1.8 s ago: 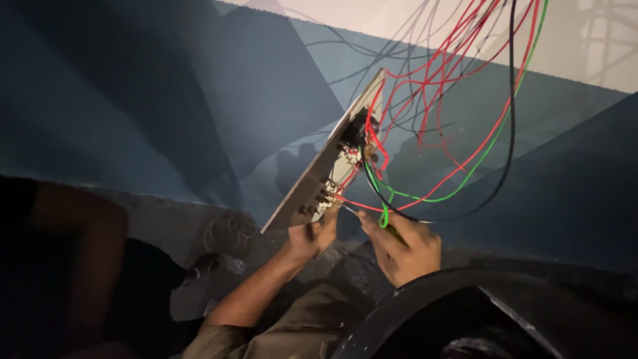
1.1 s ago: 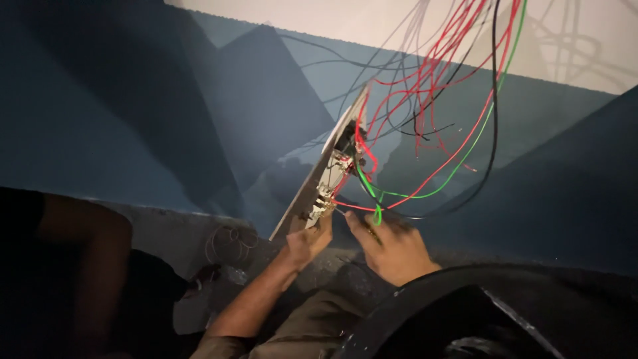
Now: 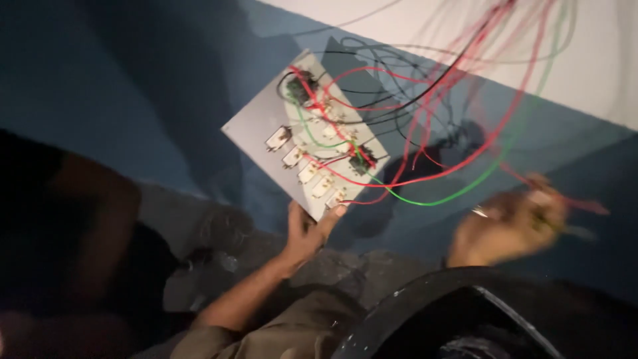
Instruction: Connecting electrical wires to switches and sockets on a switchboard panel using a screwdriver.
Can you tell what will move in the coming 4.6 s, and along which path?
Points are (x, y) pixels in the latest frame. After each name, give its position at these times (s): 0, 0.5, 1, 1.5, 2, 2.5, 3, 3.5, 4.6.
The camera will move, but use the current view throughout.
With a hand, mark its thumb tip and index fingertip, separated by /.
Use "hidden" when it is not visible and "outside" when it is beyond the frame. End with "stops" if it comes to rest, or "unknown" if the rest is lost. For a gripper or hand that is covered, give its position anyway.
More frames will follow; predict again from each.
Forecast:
white switchboard panel: (307, 137) (325, 133) (331, 138) (332, 136) (329, 132) (325, 135) (330, 130) (331, 132) (361, 149)
yellow-handled screwdriver: (548, 222) (375, 236) (376, 246) (371, 236) (379, 233) (370, 234) (358, 246) (395, 236) (378, 222)
red wire: (513, 175) (457, 119) (461, 129) (455, 133) (451, 124) (448, 119) (444, 120) (449, 130) hidden
left hand: (340, 207)/(334, 189) (338, 195)/(336, 176) (347, 206)/(352, 190) (348, 208)/(355, 195) (346, 206)/(356, 192) (342, 204)/(349, 191) (343, 199)/(348, 199) (340, 200)/(342, 197) (353, 204)/(352, 191)
right hand: (541, 191)/(538, 191) (364, 204)/(363, 196) (366, 206)/(367, 200) (366, 215)/(366, 208) (357, 210)/(359, 203) (352, 211)/(358, 203) (352, 205)/(356, 199) (378, 242)/(399, 218) (388, 238)/(384, 217)

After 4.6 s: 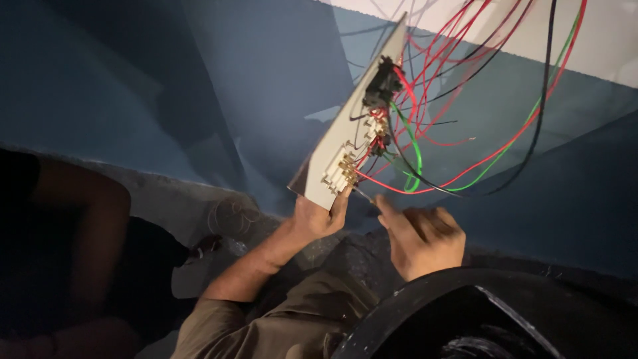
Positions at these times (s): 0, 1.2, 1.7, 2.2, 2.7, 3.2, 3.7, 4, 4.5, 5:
white switchboard panel: (351, 125) (373, 125) (367, 118) (370, 143) (357, 161) (290, 114) (300, 123) (306, 114) (323, 117) (328, 115)
yellow-handled screwdriver: (373, 201) (375, 195) (369, 192) (389, 195) (381, 198) (463, 138) (387, 195) (345, 207) (343, 198) (354, 199)
red wire: (434, 143) (434, 143) (434, 143) (426, 119) (421, 102) (417, 88) (480, 122) (463, 112) (465, 109) (474, 106)
left hand: (347, 184)/(344, 171) (344, 180)/(338, 167) (333, 176)/(322, 160) (338, 187)/(344, 162) (344, 192)/(347, 167) (312, 185)/(315, 177) (315, 174)/(298, 147) (320, 173)/(298, 137) (336, 179)/(317, 143) (338, 179)/(319, 142)
right hand: (383, 218)/(379, 196) (387, 200)/(387, 187) (370, 203)/(358, 194) (365, 189)/(368, 199) (357, 196)/(354, 189) (463, 121)/(451, 109) (387, 195)/(377, 183) (354, 175)/(334, 156) (343, 168)/(333, 158) (345, 162)/(346, 171)

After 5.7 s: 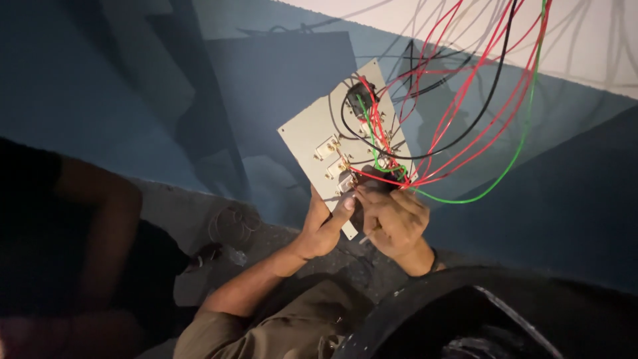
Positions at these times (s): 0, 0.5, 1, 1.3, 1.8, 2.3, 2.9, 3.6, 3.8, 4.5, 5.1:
white switchboard panel: (349, 143) (350, 142) (345, 140) (354, 145) (352, 144) (363, 153) (373, 157) (381, 168) (379, 168) (327, 146) (280, 153)
yellow-handled screwdriver: (368, 236) (356, 238) (376, 205) (389, 216) (391, 218) (372, 214) (378, 220) (374, 215) (371, 216) (401, 212) (446, 139)
red wire: (493, 140) (499, 150) (481, 149) hidden hidden hidden hidden hidden hidden hidden hidden
left hand: (349, 201)/(342, 173) (349, 199)/(342, 176) (342, 189)/(342, 176) (347, 194)/(350, 183) (343, 193)/(341, 181) (343, 192)/(333, 170) (344, 194)/(352, 173) (352, 204)/(347, 176) (349, 201)/(350, 177) (324, 192)/(322, 178) (280, 207)/(277, 194)
right hand: (363, 203)/(369, 212) (363, 208)/(357, 202) (382, 231)/(381, 197) (386, 225)/(375, 206) (391, 220)/(373, 202) (372, 223)/(373, 199) (371, 226)/(380, 203) (379, 226)/(378, 211) (382, 223)/(371, 215) (392, 223)/(394, 213) (432, 138)/(445, 124)

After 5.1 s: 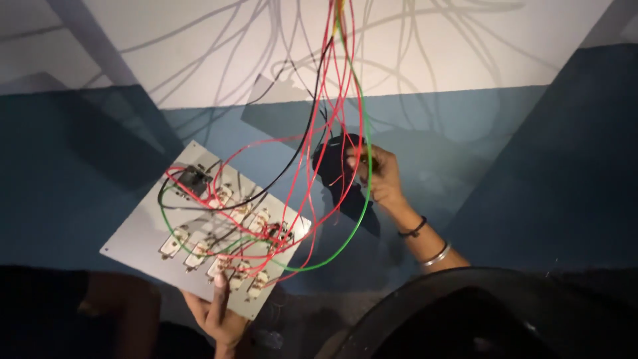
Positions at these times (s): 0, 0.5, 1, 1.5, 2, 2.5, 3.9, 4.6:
white switchboard panel: (211, 231) (206, 214) (234, 215) (249, 218) (252, 230) (259, 223) (265, 228) (273, 231)
yellow-handled screwdriver: (364, 160) (326, 198) (264, 261) (276, 273) (279, 278) (297, 282) (290, 283) (309, 267)
left hand: (230, 280)/(219, 270) (220, 250)/(187, 224) (250, 255)/(225, 235) (253, 266)/(239, 248) (254, 270)/(238, 260) (254, 275)/(254, 253) (267, 266)/(248, 262) (289, 275)/(256, 264)

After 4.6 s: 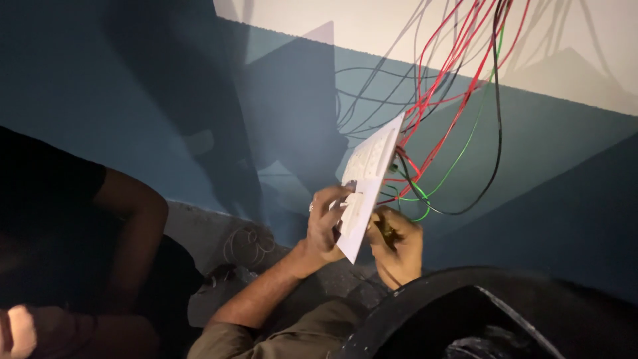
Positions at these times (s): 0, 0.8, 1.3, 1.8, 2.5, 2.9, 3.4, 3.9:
white switchboard panel: (368, 182) (367, 197) (368, 199) (371, 200) (365, 209) (366, 210) (361, 206) (282, 169)
yellow-handled screwdriver: (385, 229) (391, 229) (394, 229) (406, 236) (403, 237) (403, 241) (402, 247) (418, 198)
left hand: (365, 229)/(345, 205) (370, 239)/(348, 218) (366, 237)/(351, 218) (371, 235)/(352, 222) (361, 229)/(351, 224) (365, 235)/(351, 227) (359, 231)/(351, 218) (274, 197)/(259, 179)
right hand: (366, 225)/(365, 222) (368, 233)/(369, 230) (372, 231)/(373, 225) (378, 236)/(376, 239) (377, 242)/(378, 243) (380, 243)/(378, 245) (378, 248)/(375, 245) (404, 187)/(412, 177)

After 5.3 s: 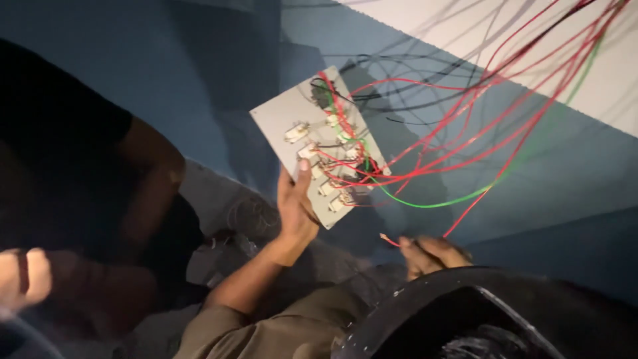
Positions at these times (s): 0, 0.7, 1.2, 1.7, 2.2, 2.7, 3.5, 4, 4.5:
white switchboard panel: (321, 145) (367, 170) (369, 172) (367, 168) (370, 168) (368, 169) (376, 155) (380, 157) (390, 156)
yellow-handled screwdriver: hidden (391, 242) (389, 246) (389, 237) (391, 239) (382, 241) (386, 211) stops
red wire: (493, 184) (513, 173) (509, 173) (501, 163) (500, 164) (495, 163) hidden hidden hidden
left hand: (302, 163)/(304, 146) (347, 193)/(352, 174) (350, 196)/(356, 179) (356, 199)/(354, 187) (358, 198)/(357, 186) (362, 204)/(361, 195) (359, 195)/(362, 183) (361, 195)/(361, 176) (365, 193)/(363, 175)
right hand: (412, 241)/(408, 234) (376, 204)/(379, 197) (378, 205)/(383, 199) (372, 209)/(374, 199) (372, 213)/(377, 205) (367, 216)/(376, 212) (396, 233)/(394, 210) (399, 232)/(397, 209) (397, 233)/(401, 212)

